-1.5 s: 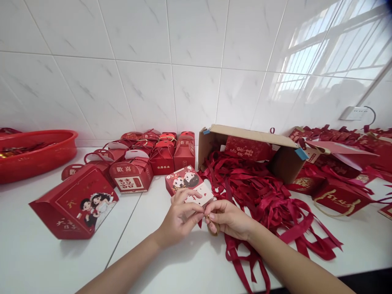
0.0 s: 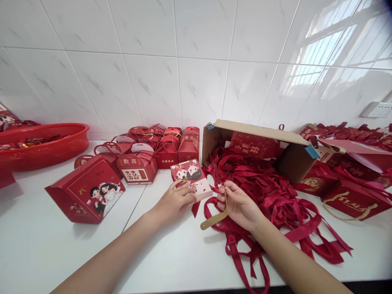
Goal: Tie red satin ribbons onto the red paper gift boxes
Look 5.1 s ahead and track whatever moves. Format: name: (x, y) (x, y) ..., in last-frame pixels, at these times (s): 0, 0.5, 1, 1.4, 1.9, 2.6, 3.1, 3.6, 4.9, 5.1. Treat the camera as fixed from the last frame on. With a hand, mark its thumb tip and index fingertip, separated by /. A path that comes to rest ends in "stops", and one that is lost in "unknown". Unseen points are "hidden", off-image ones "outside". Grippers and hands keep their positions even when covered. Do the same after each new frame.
red gift box with cream flap and cartoon faces: (191, 180) (190, 181) (189, 181) (188, 180) (191, 173) (194, 185) (198, 188) (198, 190) (189, 183) (189, 184)
gold handle strap: (218, 217) (216, 216) (214, 201) (212, 198) (211, 198) hidden hidden hidden hidden (201, 196)
left hand: (190, 199)/(198, 202) (180, 202)/(198, 199) (182, 212)/(196, 201) (185, 211)/(192, 198) (185, 192)/(193, 189) (194, 199)/(195, 198) (192, 201)/(196, 201) (197, 207)/(197, 206) (187, 195)/(185, 196) (188, 196)/(186, 197)
right hand: (226, 190)/(227, 186) (226, 189)/(226, 184) (220, 181)/(220, 177) (218, 178)/(218, 174) (219, 177)/(220, 172) (210, 203)/(196, 207) (212, 201)/(199, 204) (206, 201)/(215, 198) (199, 207)/(197, 197) (202, 203)/(202, 203)

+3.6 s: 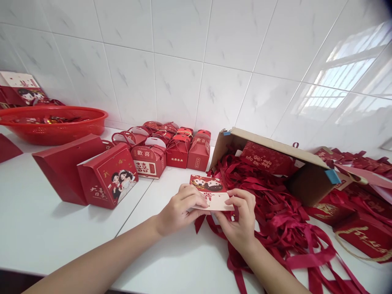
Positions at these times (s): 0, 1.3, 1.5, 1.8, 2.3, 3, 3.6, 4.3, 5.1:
red gift box with cream flap and cartoon faces: (209, 193) (201, 184) stops
gold handle strap: hidden hidden (209, 200) (226, 192) (236, 205) (218, 209) (223, 213) (223, 216) (223, 217)
left hand: (207, 210)/(208, 209) (198, 197)/(197, 197) (199, 197)/(198, 198) (199, 199)/(199, 200) (201, 201)/(205, 205) (207, 208)/(211, 210) (207, 210)/(212, 210) stops
right hand: (216, 206)/(227, 205) (206, 211)/(205, 200) (209, 208)/(209, 208) (232, 195)/(229, 189) (239, 211)/(256, 196) (223, 211)/(214, 206) (221, 214)/(213, 210) (213, 217)/(212, 207) (220, 209)/(211, 206)

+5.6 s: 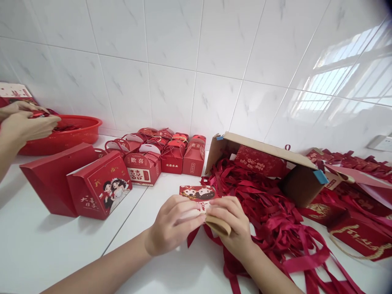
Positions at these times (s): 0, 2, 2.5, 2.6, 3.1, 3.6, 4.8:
red gift box with cream flap and cartoon faces: (198, 198) (333, 168) stops
gold handle strap: (219, 225) (341, 149) stops
red gift box with bride and groom picture: (100, 185) (100, 185) (152, 186) (160, 186) (193, 186) (205, 191) (207, 189)
right hand: (210, 218)/(209, 208) (316, 197)/(339, 184) (238, 206)/(234, 210) (241, 208)/(236, 209) (234, 206)/(236, 209) (241, 193)/(238, 193) (226, 242)/(231, 231)

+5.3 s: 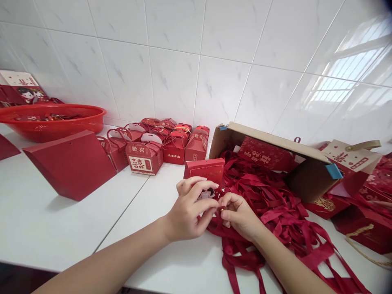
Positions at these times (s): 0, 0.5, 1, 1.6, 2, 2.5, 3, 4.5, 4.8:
red gift box with bride and groom picture: (205, 176) (205, 177) (205, 178) (209, 186) (224, 196) (224, 196) (226, 197) (214, 195) (213, 196)
red handle strap: (221, 214) (223, 214) (223, 218) (232, 201) hidden hidden hidden (252, 196) (239, 188)
left hand: (212, 205)/(219, 208) (213, 204)/(220, 208) (219, 206)/(206, 195) (201, 179)/(187, 152) (213, 199)/(219, 196) (212, 202)/(221, 199) (212, 208)/(223, 204) (217, 212)/(220, 212) (217, 215)/(222, 216)
right hand: (221, 217)/(223, 210) (223, 214)/(224, 211) (224, 220)/(221, 215) (226, 200)/(228, 202) (230, 204)/(228, 207) (232, 204)/(228, 207) (236, 204)/(237, 208) (257, 195)/(277, 191) (240, 199)/(241, 185)

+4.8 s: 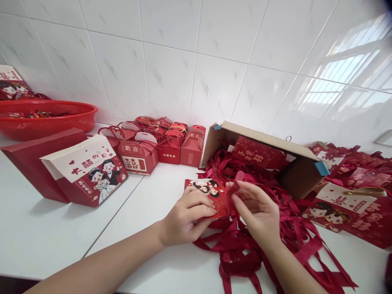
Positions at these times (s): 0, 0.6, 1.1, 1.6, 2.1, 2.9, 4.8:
red handle strap: (235, 188) (234, 209) (232, 214) (231, 218) (228, 221) (223, 212) hidden
left hand: (212, 215)/(217, 216) (210, 211)/(215, 212) (212, 212)/(216, 212) (209, 210)/(220, 197) (209, 209)/(211, 212) (207, 204)/(207, 208) unknown
right hand: (236, 198)/(236, 184) (225, 205)/(220, 202) (222, 209)/(216, 209) (222, 214)/(214, 214) (225, 217)/(215, 214) (215, 207)/(216, 187) (246, 187)/(239, 184)

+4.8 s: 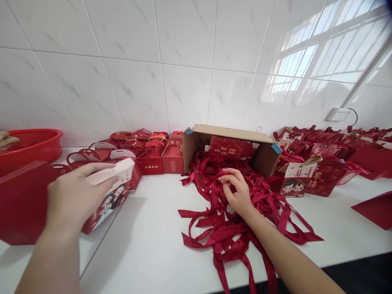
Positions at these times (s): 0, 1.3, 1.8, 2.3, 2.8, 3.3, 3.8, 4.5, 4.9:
red gift box with cream flap and wedding couple: hidden (186, 186) (192, 183) (191, 181) (190, 179) (185, 175) stops
right hand: (225, 182)/(219, 181) (248, 168)/(242, 165) (235, 174)/(231, 169) (220, 198)/(217, 180) (236, 171)/(241, 159) (266, 167)/(282, 156) (224, 190)/(232, 171) (242, 170)/(245, 168) (218, 176)/(221, 171)

